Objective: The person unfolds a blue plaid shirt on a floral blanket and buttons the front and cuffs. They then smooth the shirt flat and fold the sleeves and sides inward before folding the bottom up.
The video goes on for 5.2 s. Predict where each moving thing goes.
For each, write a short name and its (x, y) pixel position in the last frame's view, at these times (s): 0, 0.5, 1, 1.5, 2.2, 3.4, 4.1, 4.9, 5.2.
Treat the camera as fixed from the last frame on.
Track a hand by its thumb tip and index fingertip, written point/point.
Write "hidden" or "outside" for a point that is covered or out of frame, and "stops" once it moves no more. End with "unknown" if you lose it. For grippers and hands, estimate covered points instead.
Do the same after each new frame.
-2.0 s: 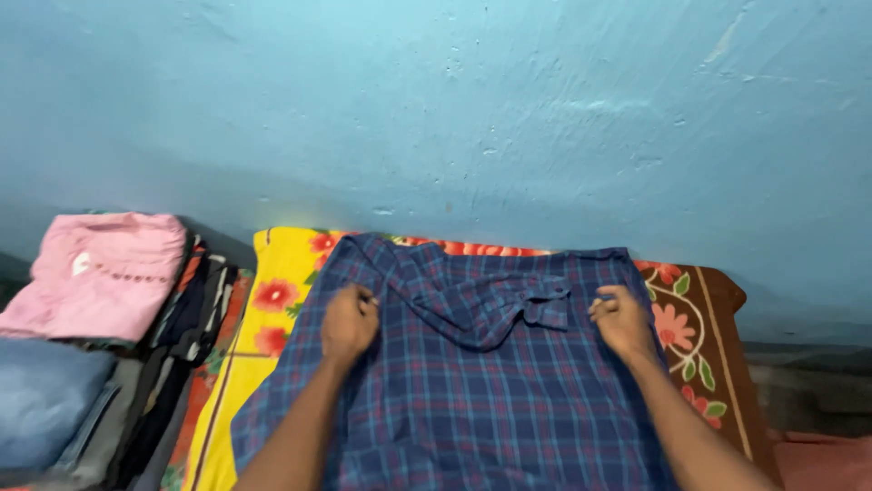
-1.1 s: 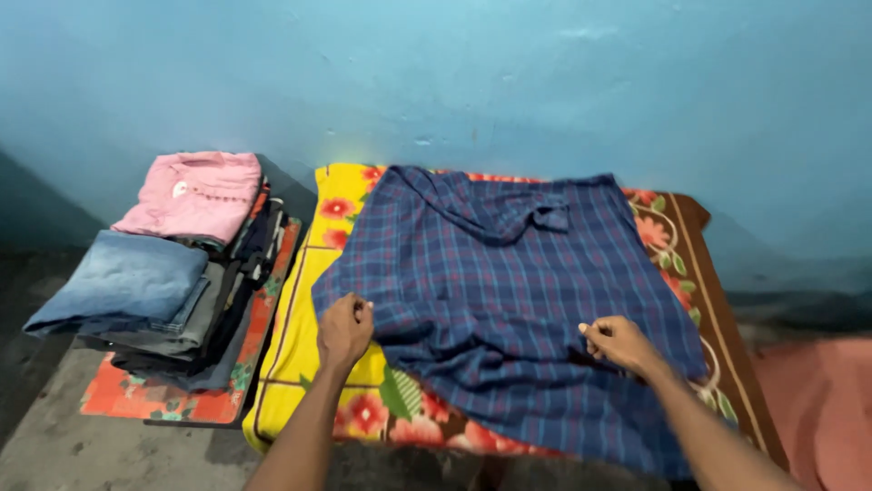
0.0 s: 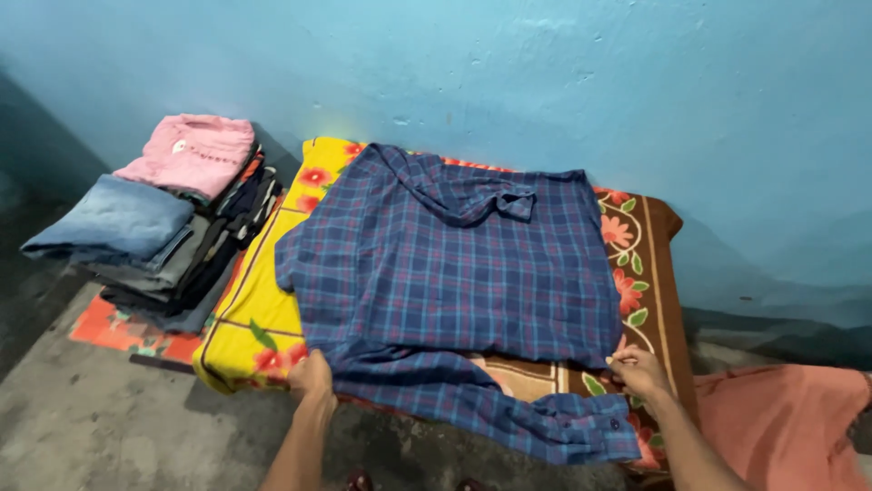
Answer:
blue plaid shirt: (456, 280) (460, 283) (464, 280) (463, 286) (460, 279) (438, 251) (422, 239) (411, 228) (420, 231)
left hand: (317, 354)/(318, 361) (319, 365)/(317, 372) (369, 369)/(355, 364) (354, 357)/(349, 356) (345, 364)/(338, 370) (299, 219)/(308, 233) (339, 224)/(350, 222) (311, 174)/(316, 176) (325, 181)/(329, 187)
right hand: (611, 357)/(616, 359) (648, 355)/(653, 341) (567, 434)/(567, 427) (630, 350)/(637, 359) (643, 364)/(646, 359) (296, 249)/(312, 234) (338, 235)/(346, 232) (348, 205)/(353, 214) (357, 203)/(354, 207)

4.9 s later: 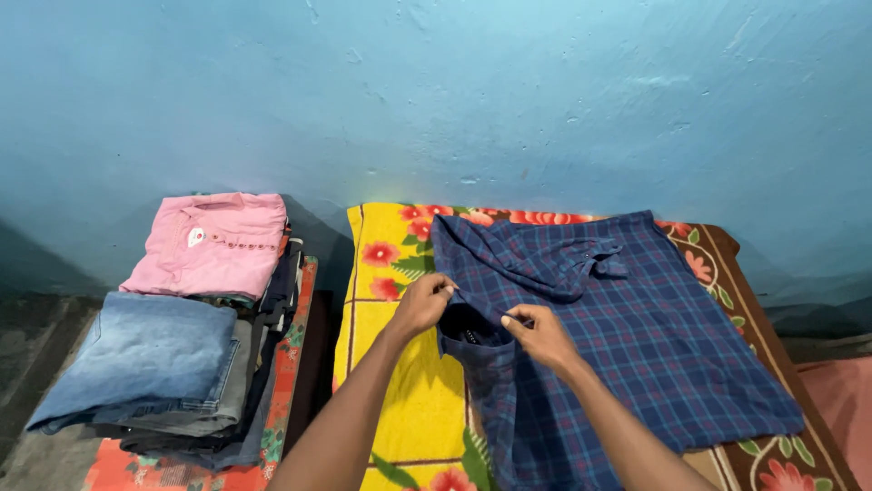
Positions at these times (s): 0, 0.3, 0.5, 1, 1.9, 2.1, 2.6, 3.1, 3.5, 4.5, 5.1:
blue plaid shirt: (606, 348) (609, 346) (609, 347) (609, 348) (604, 347) (605, 348) (614, 354) (621, 359) (620, 358) (622, 360) (599, 361)
left hand: (449, 289)/(450, 288) (454, 288)/(457, 293) (444, 304)/(450, 299) (438, 307)/(446, 297) (457, 300)/(458, 288) (458, 308)/(450, 295) (471, 371)/(470, 357) (467, 388)/(466, 379) (451, 364)/(459, 369) (466, 371)/(477, 380) (405, 359)/(405, 370)
right hand: (502, 320)/(503, 326) (512, 316)/(503, 319) (519, 318)/(507, 315) (525, 314)/(514, 311) (504, 335)/(496, 322) (500, 336)/(496, 334) (496, 332)/(500, 338) (497, 337)/(496, 334) (506, 346)/(501, 345) (488, 358)/(477, 349) (459, 401)/(451, 397)

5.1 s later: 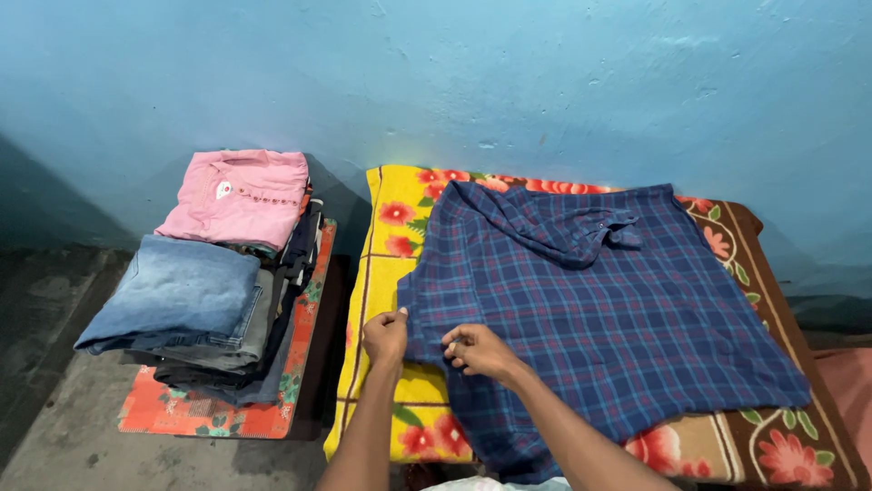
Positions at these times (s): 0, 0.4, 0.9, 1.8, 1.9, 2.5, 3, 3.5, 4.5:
blue plaid shirt: (589, 316) (591, 316) (575, 309) (589, 326) (589, 326) (632, 315) (646, 287) (696, 299) (677, 277)
left hand: (403, 307)/(403, 319) (406, 281)/(402, 298) (398, 276)/(383, 280) (487, 340)/(473, 307) (502, 344)/(487, 309) (725, 399)/(698, 382) (687, 326)/(666, 320) (755, 326)/(725, 308) (782, 354)/(743, 316)
right hand: (450, 347)/(444, 344) (448, 358)/(446, 359) (473, 340)/(465, 333) (709, 405)/(707, 388) (730, 411)/(726, 393) (787, 380)/(775, 383) (763, 355)/(750, 346) (749, 291)/(745, 292) (715, 203)/(703, 187)

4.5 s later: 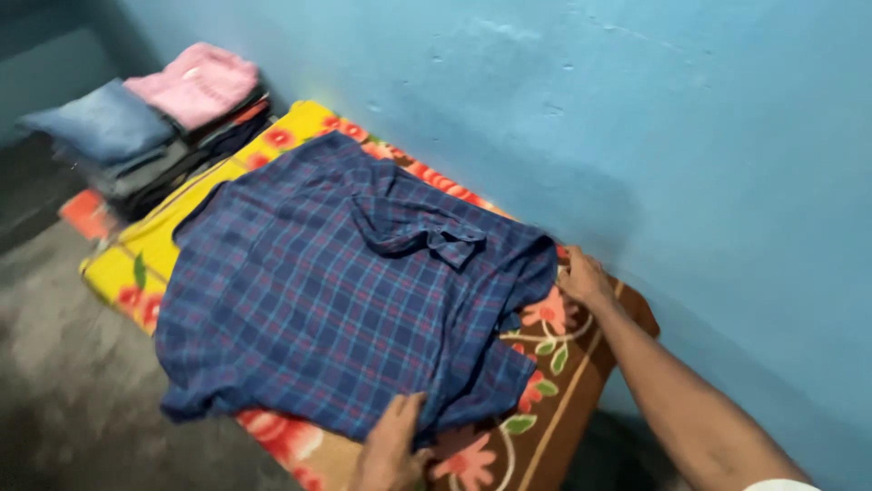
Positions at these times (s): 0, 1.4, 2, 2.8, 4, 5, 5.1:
blue plaid shirt: (341, 293) (398, 261) (410, 268) (417, 272) (427, 257) (436, 257) (424, 260)
left hand: (427, 454)/(419, 388) (442, 442)/(428, 425) (498, 462)/(473, 438) (558, 275)/(516, 267) (537, 251)/(517, 243) (518, 322)/(518, 309) (519, 321)/(519, 303)
right hand: (560, 272)/(563, 249) (538, 207)/(534, 207) (540, 221)/(538, 240) (533, 241)/(528, 235) (539, 302)/(530, 307) (546, 237)/(536, 226) (546, 242)/(524, 223)

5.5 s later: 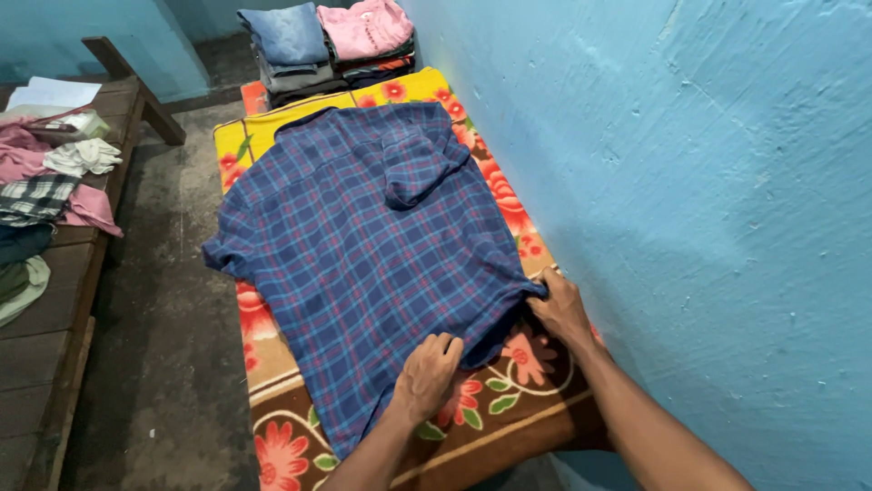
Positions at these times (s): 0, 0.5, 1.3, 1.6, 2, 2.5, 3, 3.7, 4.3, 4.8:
blue plaid shirt: (379, 250) (382, 252) (386, 257) (387, 250) (401, 233) (419, 221) (421, 215) (420, 218) (415, 222) (406, 222)
left hand: (446, 367)/(456, 352) (449, 370)/(456, 363) (507, 425)/(508, 402) (465, 418)/(447, 373) (448, 340)/(445, 339) (464, 308)/(472, 307) (466, 296)/(473, 294) (470, 296)/(480, 296) (467, 279)/(476, 278) (463, 282)/(472, 281)
right hand: (532, 296)/(539, 286) (571, 291)/(569, 296) (533, 314)/(544, 337) (559, 318)/(558, 323) (546, 339)/(531, 340) (460, 339)/(460, 334) (476, 312)/(477, 297) (464, 301)/(446, 301) (461, 339)/(458, 339) (472, 340)/(492, 339)

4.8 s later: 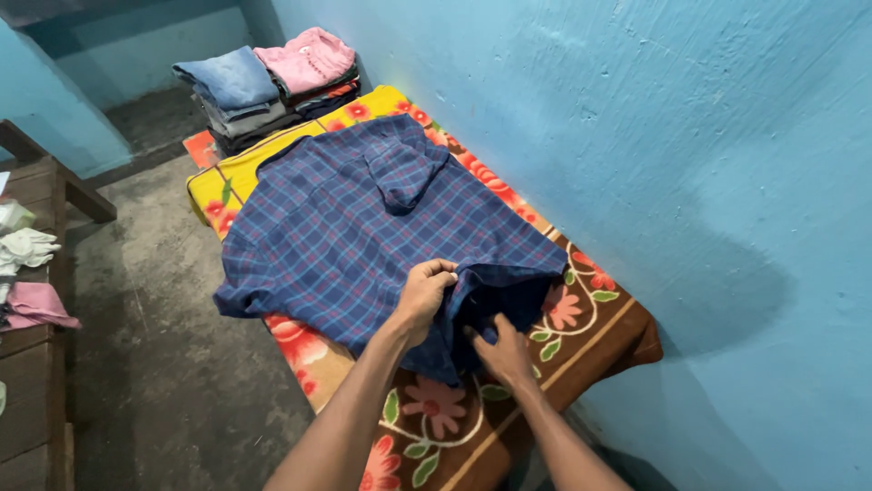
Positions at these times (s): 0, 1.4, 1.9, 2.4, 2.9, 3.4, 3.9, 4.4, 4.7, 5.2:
blue plaid shirt: (384, 239) (378, 236) (378, 237) (374, 251) (372, 260) (375, 267) (370, 265) (366, 262) (374, 262) (374, 261)
left hand: (455, 278)/(463, 274) (454, 285)/(460, 283) (461, 304)/(457, 296) (433, 405)/(410, 405) (401, 413)/(397, 420) (407, 447)/(409, 454) (434, 368)/(419, 376) (483, 306)/(476, 290) (493, 308)/(482, 304) (501, 338)/(490, 328)
right hand: (474, 331)/(491, 326) (489, 344)/(506, 357) (516, 324)/(515, 334) (510, 323)/(513, 332) (509, 327)/(512, 334) (514, 324)/(518, 328) (510, 317)/(511, 326) (508, 317)/(497, 302) (503, 325)/(507, 319) (511, 313)/(509, 309)

